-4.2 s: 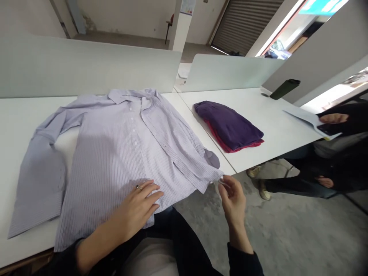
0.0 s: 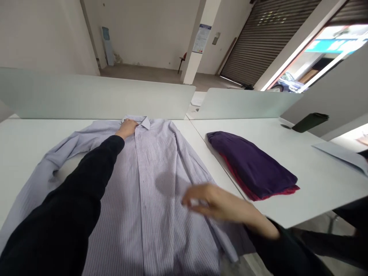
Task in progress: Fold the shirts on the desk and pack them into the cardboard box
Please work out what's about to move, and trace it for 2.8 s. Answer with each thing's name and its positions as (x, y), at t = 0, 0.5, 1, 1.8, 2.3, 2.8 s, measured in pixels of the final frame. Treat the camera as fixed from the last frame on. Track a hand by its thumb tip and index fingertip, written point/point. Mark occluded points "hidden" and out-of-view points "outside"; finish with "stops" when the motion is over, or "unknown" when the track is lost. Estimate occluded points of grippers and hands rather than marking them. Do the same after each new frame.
lavender striped button-up shirt: (138, 192) (141, 185) (142, 183) (136, 182) stops
left hand: (136, 127)/(141, 127) (138, 123)/(138, 125) (138, 121)/(138, 121) (137, 154)/(141, 150) (126, 244)/(137, 237) (124, 248)/(134, 227)
right hand: (187, 208)/(181, 210) (142, 125)/(139, 125) (141, 124)/(140, 122) (173, 240)/(166, 236) outside outside

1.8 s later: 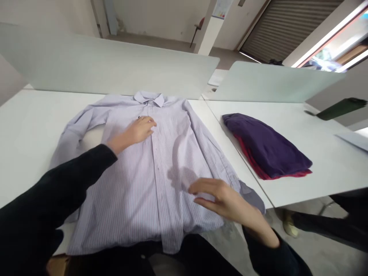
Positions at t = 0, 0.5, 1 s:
left hand: (152, 131)/(156, 128) (149, 203)/(156, 199) (147, 206)/(154, 191)
right hand: (193, 201)/(186, 198) (171, 257)/(167, 262) (162, 267)/(160, 275)

